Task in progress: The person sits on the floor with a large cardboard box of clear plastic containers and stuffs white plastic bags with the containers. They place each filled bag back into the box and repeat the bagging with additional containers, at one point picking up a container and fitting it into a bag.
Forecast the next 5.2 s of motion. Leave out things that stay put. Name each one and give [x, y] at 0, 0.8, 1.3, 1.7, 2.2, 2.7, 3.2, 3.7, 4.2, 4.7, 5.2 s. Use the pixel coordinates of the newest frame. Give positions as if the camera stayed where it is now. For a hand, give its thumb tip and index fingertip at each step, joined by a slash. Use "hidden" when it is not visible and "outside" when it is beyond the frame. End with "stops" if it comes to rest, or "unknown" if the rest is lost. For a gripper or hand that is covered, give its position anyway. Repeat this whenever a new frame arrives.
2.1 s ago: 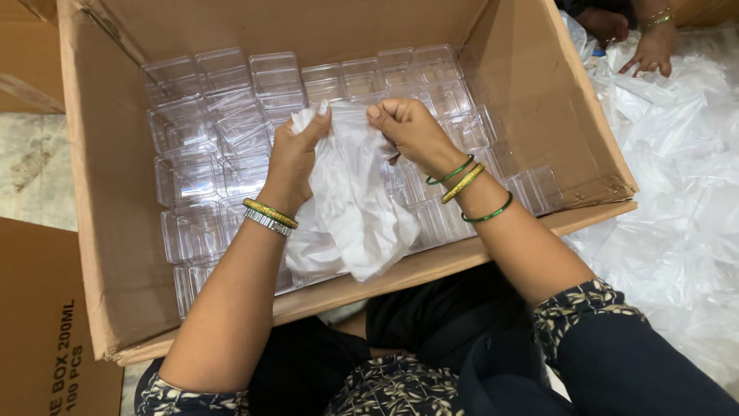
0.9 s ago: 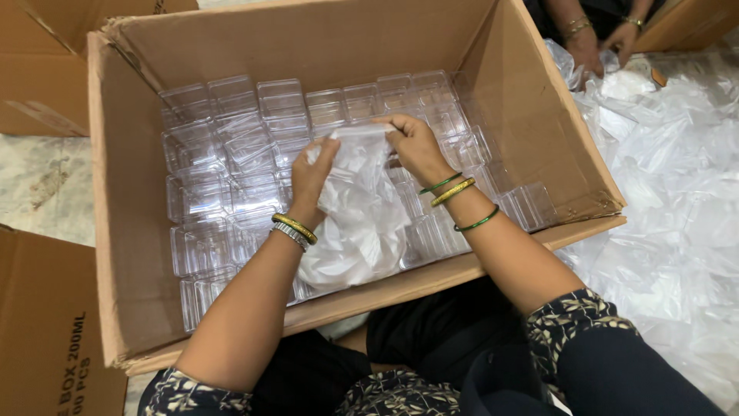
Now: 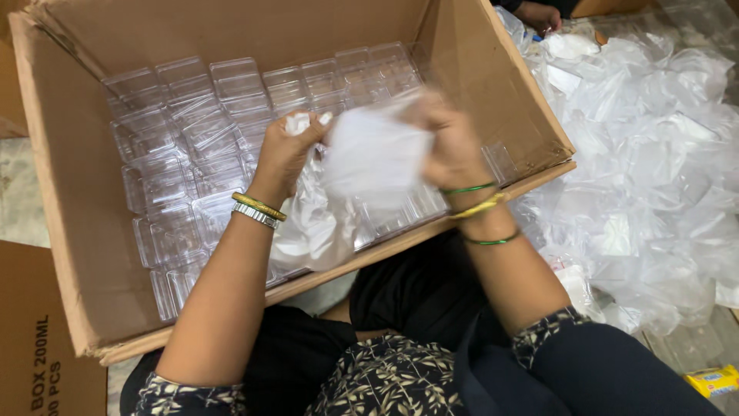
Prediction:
bunch of white plastic bags: [309, 220] [326, 206] [321, 206] [315, 200] [305, 230] [313, 226] [313, 229] [312, 225] [304, 213] [309, 227] [303, 207]
thin white plastic bag: [375, 150] [594, 94] [594, 94] [594, 94] [594, 94] [594, 94] [594, 94] [594, 94] [594, 94] [594, 94] hidden
clear square plastic container: [375, 154] [594, 94] [594, 94] [594, 94] [594, 94] [594, 94] [594, 94] [594, 94] [594, 94] [594, 94] hidden
thin white plastic bag: hidden hidden [324, 130] [315, 134] [322, 149] [321, 150] [323, 148] [309, 147] [306, 109] [313, 152] [546, 85]
clear square plastic container: hidden hidden hidden hidden hidden hidden hidden [310, 149] [310, 126] [322, 153] [556, 89]
left hand: [326, 124]/[322, 127] [313, 121]/[304, 121] [305, 118]/[297, 111] [289, 109]/[285, 110] [295, 133]/[302, 137] [298, 131]/[306, 136] [296, 141]/[301, 149] [277, 136]/[276, 143] [270, 114]/[280, 120] [298, 119]/[301, 131] [295, 131]/[282, 122]
right hand: [426, 107]/[426, 111] [496, 26]/[506, 18] [338, 105]/[340, 104] [322, 104]/[328, 116] [351, 70]/[347, 81] [330, 95]/[322, 105] [336, 113]/[337, 107] [319, 117]/[321, 123] [321, 99]/[320, 97] [348, 99]/[313, 118] [588, 100]/[596, 92]

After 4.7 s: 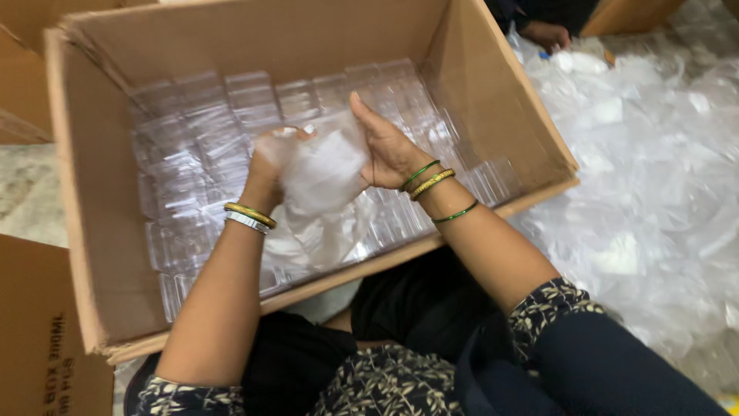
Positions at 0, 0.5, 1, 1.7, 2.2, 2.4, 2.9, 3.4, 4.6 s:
bunch of white plastic bags: [314, 237] [309, 216] [337, 205] [323, 195] [346, 225] [341, 221] [267, 239] [269, 220] [276, 206]
thin white plastic bag: [320, 164] [550, 103] hidden hidden hidden hidden hidden hidden hidden
clear square plastic container: [328, 165] [560, 108] hidden hidden hidden hidden hidden hidden hidden
thin white plastic bag: hidden hidden hidden [314, 127] [352, 154] [347, 154] [260, 144] [240, 149] [266, 122]
clear square plastic container: hidden hidden hidden hidden hidden hidden hidden [229, 132] [265, 112]
left hand: [306, 132]/[309, 143] [303, 144]/[291, 135] [305, 131]/[315, 126] [297, 123]/[284, 105] [335, 142]/[327, 138] [319, 123]/[324, 133] [180, 101]/[189, 108] [210, 144]/[211, 148] [224, 95]/[231, 99]
right hand: [354, 115]/[320, 131] [592, 118]/[600, 111] unknown

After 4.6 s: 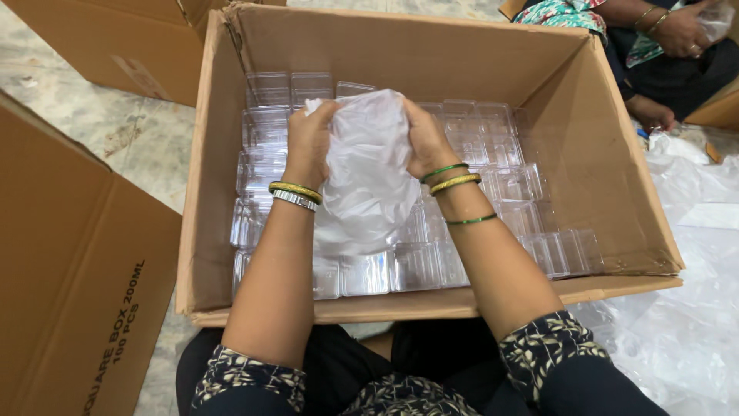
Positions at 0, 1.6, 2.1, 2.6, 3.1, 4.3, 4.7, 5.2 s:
bunch of white plastic bags: [352, 220] [370, 202] [303, 225] [310, 220] [317, 226] [344, 262] [291, 255] [300, 250]
thin white plastic bag: hidden hidden hidden hidden [327, 157] [374, 180] [312, 194] [316, 189]
left hand: [339, 106]/[342, 110] [375, 132]/[369, 124] [308, 133]/[298, 122] [314, 136]/[309, 123] [312, 144]/[302, 136] [354, 148]/[366, 155] [273, 159]/[268, 161] [271, 167]/[260, 161]

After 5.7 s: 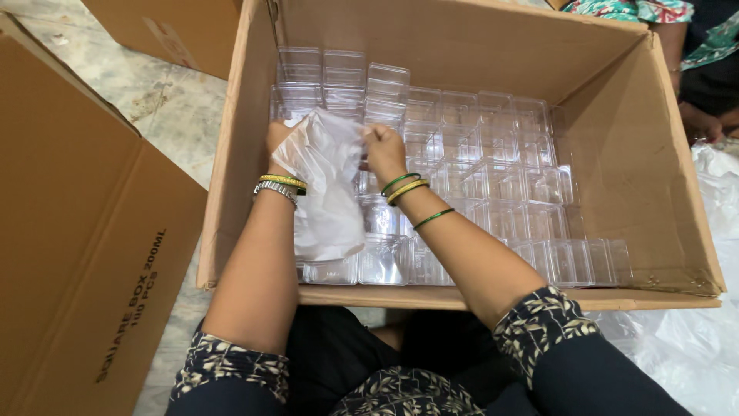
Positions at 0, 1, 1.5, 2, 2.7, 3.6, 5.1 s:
bunch of white plastic bags: [327, 220] [327, 244] [360, 221] [371, 216] [347, 215] [302, 245] [322, 245]
thin white plastic bag: [323, 148] [373, 164] [720, 179] hidden hidden hidden hidden
clear square plastic container: [335, 148] [380, 161] [727, 190] hidden hidden hidden hidden
thin white plastic bag: hidden hidden hidden hidden [358, 131] [347, 192] [378, 174]
clear square plastic container: hidden hidden hidden hidden hidden [341, 203] [387, 174]
left hand: [318, 106]/[307, 122] [336, 122]/[343, 129] [359, 144]/[357, 120] [366, 161]/[375, 118] [344, 142]/[346, 106] [317, 165]/[303, 164] [344, 120]/[341, 137]
right hand: [361, 125]/[355, 130] [405, 119]/[364, 133] [737, 221]/outside outside [368, 121]/[368, 114] [362, 162]/[367, 154] [399, 122]/[394, 120]

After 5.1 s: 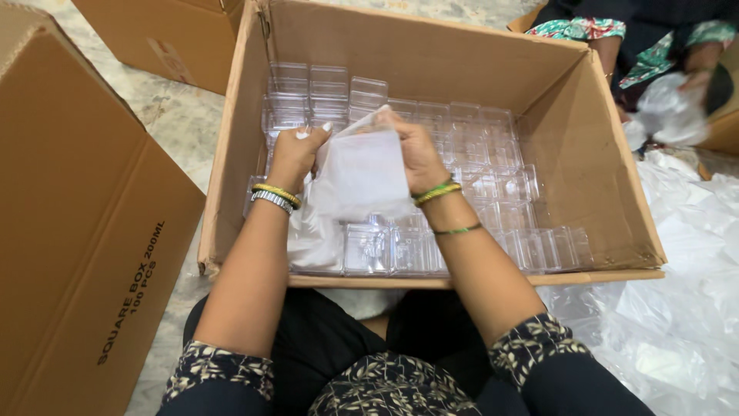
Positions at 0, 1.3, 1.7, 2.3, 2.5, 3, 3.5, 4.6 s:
bunch of white plastic bags: [312, 237] [296, 239] [341, 203] [357, 201] [353, 210] [340, 226] [338, 240] [342, 229]
thin white plastic bag: hidden hidden hidden hidden [369, 152] [373, 172] [380, 180] [378, 167]
left hand: [331, 123]/[328, 139] [340, 170]/[312, 159] [348, 139]/[351, 114] [362, 135]/[356, 109] [356, 139]/[347, 126] [360, 135]/[354, 142] [369, 156]/[360, 164] [355, 127]/[355, 140]
right hand: [378, 124]/[375, 123] [679, 139]/[684, 133] [383, 171]/[396, 140] [364, 146]/[366, 146] [382, 148]/[383, 145] [385, 138]/[390, 154] [406, 154]/[417, 145] [398, 135]/[379, 142]

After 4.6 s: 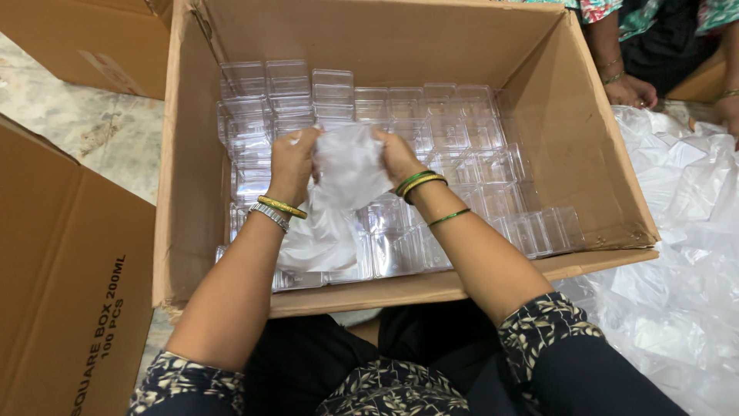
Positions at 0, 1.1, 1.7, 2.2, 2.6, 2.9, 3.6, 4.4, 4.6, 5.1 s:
bunch of white plastic bags: [318, 237] [318, 223] [320, 200] [326, 198] [319, 218] [316, 218] [308, 246] [313, 235] [313, 225] [308, 228]
thin white plastic bag: hidden hidden hidden hidden hidden [348, 154] [351, 166] [346, 150] [348, 155] [381, 163]
clear square plastic container: hidden hidden hidden hidden hidden hidden hidden [350, 148] [353, 152] [390, 165]
left hand: [318, 126]/[320, 141] [321, 144]/[323, 128] [325, 124]/[319, 117] [328, 118]/[324, 122] [339, 155]/[337, 138] [318, 135]/[314, 132] [333, 153]/[338, 162] [321, 128]/[330, 134] [318, 124]/[326, 133] [332, 139]/[329, 137]
right hand: [367, 128]/[349, 138] outside [336, 110]/[330, 74] [368, 179]/[360, 164] [347, 136]/[349, 143] [375, 119]/[377, 136] [375, 132]/[382, 129] [369, 119]/[365, 104] [368, 114]/[348, 112] [402, 123]/[387, 128]

